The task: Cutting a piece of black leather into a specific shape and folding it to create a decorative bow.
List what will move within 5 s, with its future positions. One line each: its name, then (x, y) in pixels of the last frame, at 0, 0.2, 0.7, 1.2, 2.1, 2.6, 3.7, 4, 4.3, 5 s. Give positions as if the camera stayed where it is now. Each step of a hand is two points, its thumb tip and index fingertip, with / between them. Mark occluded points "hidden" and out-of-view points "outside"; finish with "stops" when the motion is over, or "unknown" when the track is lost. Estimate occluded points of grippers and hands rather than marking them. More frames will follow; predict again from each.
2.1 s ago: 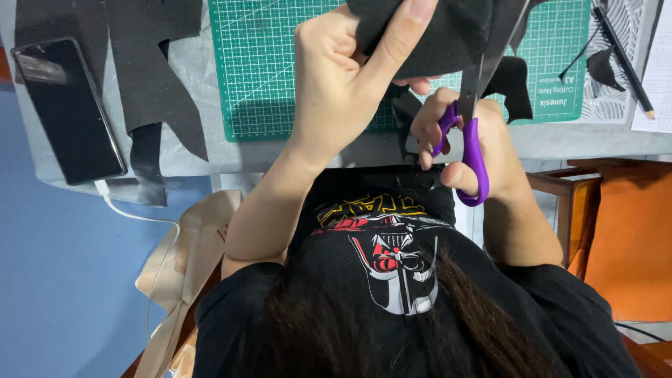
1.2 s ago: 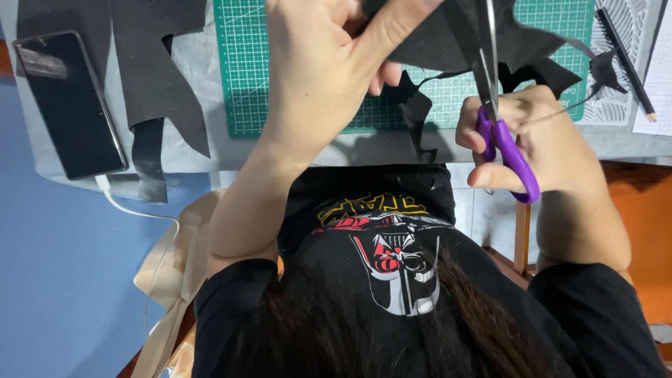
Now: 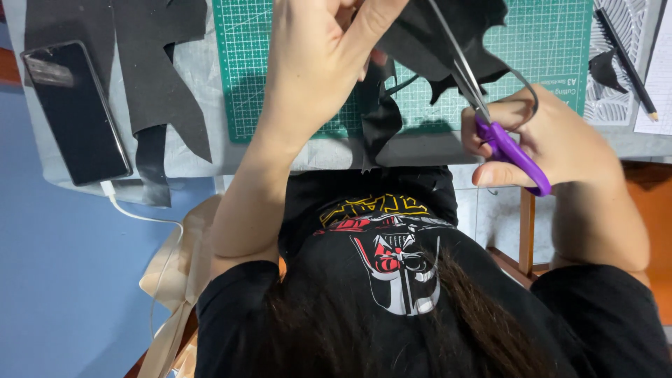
purple-handled scissors: (478, 102) (465, 102) (446, 106) (447, 102) (457, 104) (471, 102) (486, 89) (497, 87) (503, 93) (490, 96)
scalloped black leather piece: (441, 37) (429, 38) (419, 58) (436, 55) (432, 59) (430, 56) (443, 53) stops
left hand: outside/(392, 12) (409, 26)/outside (420, 72)/(417, 66) (420, 45)/(424, 57) (414, 38)/(419, 62) (417, 23)/(417, 54) (443, 19)/(442, 2) (447, 12)/(417, 30) (455, 24)/(439, 15) (449, 49)/(431, 35)
right hand: (473, 190)/(487, 160) (465, 185)/(467, 163) (444, 178)/(411, 154) (444, 174)/(402, 148) (434, 176)/(425, 154) (441, 179)/(455, 161) (461, 181)/(464, 141) (473, 179)/(476, 139) (486, 190)/(505, 151) (484, 190)/(474, 154)

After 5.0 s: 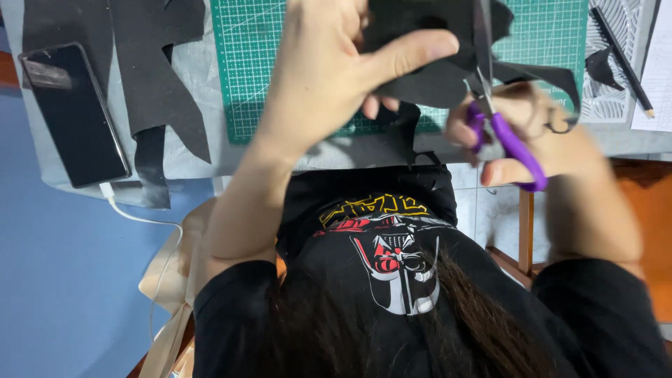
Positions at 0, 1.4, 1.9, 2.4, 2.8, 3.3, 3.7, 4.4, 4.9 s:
purple-handled scissors: (485, 94) (458, 108) (466, 104) (475, 96) (474, 95) (468, 86) (474, 88) (463, 93) (461, 93)
scalloped black leather piece: (436, 53) (429, 65) (430, 66) (430, 67) (432, 63) (416, 56) (433, 54) (428, 54) (426, 59)
left hand: (442, 47)/(425, 33) (415, 48)/(409, 84) (419, 39)/(423, 79) (424, 34)/(410, 74) (432, 34)/(419, 41) (406, 16)/(409, 46) (422, 25)/(436, 2) (419, 24)/(419, 6) (415, 40)/(401, 64)
right hand: (481, 188)/(470, 152) (440, 171)/(408, 105) (448, 174)/(427, 127) (446, 169)/(446, 131) (447, 174)/(442, 124) (423, 163)/(444, 107) (456, 169)/(424, 109) (468, 178)/(431, 132) (467, 168)/(414, 124)

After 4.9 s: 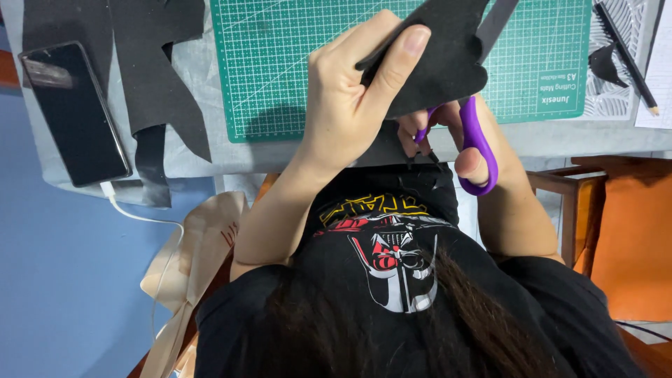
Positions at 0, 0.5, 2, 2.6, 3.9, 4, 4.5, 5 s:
purple-handled scissors: (467, 94) (468, 95) (484, 87) (493, 86) (506, 104) (503, 103) (465, 103) (442, 129)
scalloped black leather piece: (433, 61) (435, 63) (439, 64) (435, 63) (419, 71) (418, 71) (415, 88) (441, 100)
left hand: (422, 41)/(407, 65) (423, 43)/(407, 66) (436, 29)/(436, 34) (443, 29)/(441, 23) (440, 39)/(398, 26) (439, 44)/(413, 25) (422, 65)/(417, 68) (428, 87)/(420, 91)
right hand: (473, 171)/(419, 126) (461, 164)/(416, 119) (445, 167)/(435, 107) (469, 184)/(473, 133) (504, 201)/(533, 157) (502, 200)/(531, 157) (489, 186)/(449, 156) (447, 181)/(412, 143)

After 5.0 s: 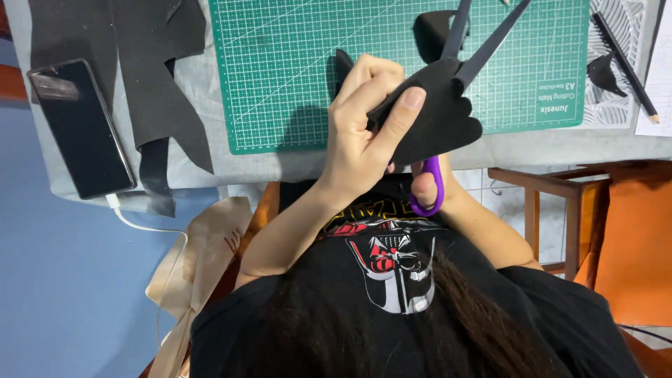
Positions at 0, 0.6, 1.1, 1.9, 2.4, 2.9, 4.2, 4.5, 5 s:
purple-handled scissors: (436, 136) (434, 127) (435, 125) (452, 125) (456, 121) (472, 120) (524, 73) (562, 76) (560, 46)
scalloped black leather piece: (430, 110) (427, 112) (417, 116) (408, 121) (401, 118) (396, 114) (420, 107) (431, 102) (431, 81)
left hand: (417, 98)/(411, 102) (407, 95)/(404, 109) (399, 94)/(397, 107) (403, 93)/(399, 104) (405, 90)/(397, 96) (407, 86)/(400, 83) (372, 150)/(433, 140) (408, 84)/(385, 1) (441, 109)/(438, 93)
right hand: (440, 187)/(408, 150) (426, 180)/(411, 154) (424, 192)/(418, 170) (458, 203)/(455, 171) (465, 207)/(473, 168) (477, 205)/(505, 171) (476, 138)/(451, 105) (469, 126)/(471, 104) (465, 100)/(475, 83)

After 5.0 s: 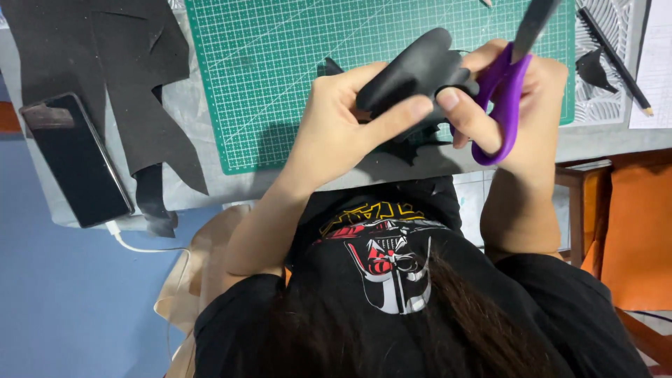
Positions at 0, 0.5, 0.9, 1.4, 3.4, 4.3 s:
purple-handled scissors: (522, 47) (541, 44) (537, 75) stops
scalloped black leather piece: (415, 82) (361, 176) (349, 159) (159, 145) outside outside
jagged black leather offcut: (391, 136) (391, 136) (391, 136) (330, 73) (174, 85) (174, 85)
left hand: (423, 111)/(420, 95) (343, 190)/(350, 183) (350, 166)/(346, 159) (289, 107)/(291, 95) unknown
right hand: (450, 99)/(458, 83) (545, 130)/(553, 62) (494, 137)/(503, 81) (395, 120)/(386, 96) (437, 97)/(526, 4) (440, 147)/(451, 110)

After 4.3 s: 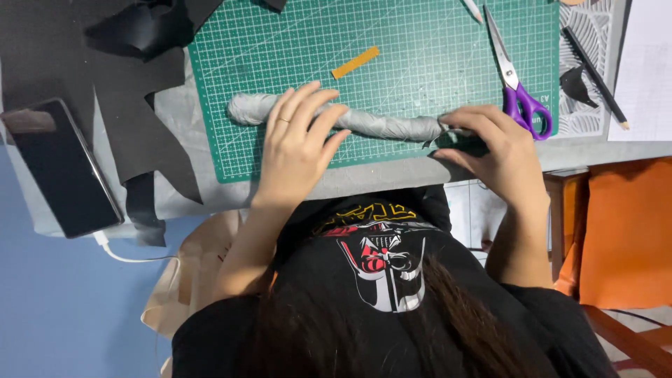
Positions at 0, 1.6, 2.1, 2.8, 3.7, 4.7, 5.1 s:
grey wrapped roll: (352, 120) (367, 130) (361, 145) (363, 144) (364, 148) (344, 149) (342, 120)
left hand: (348, 130)/(344, 106) (336, 131)/(333, 120) (358, 159)/(352, 135) (368, 158)/(367, 137) (370, 158)/(371, 144) (383, 161)/(386, 149) (378, 123)/(375, 106)

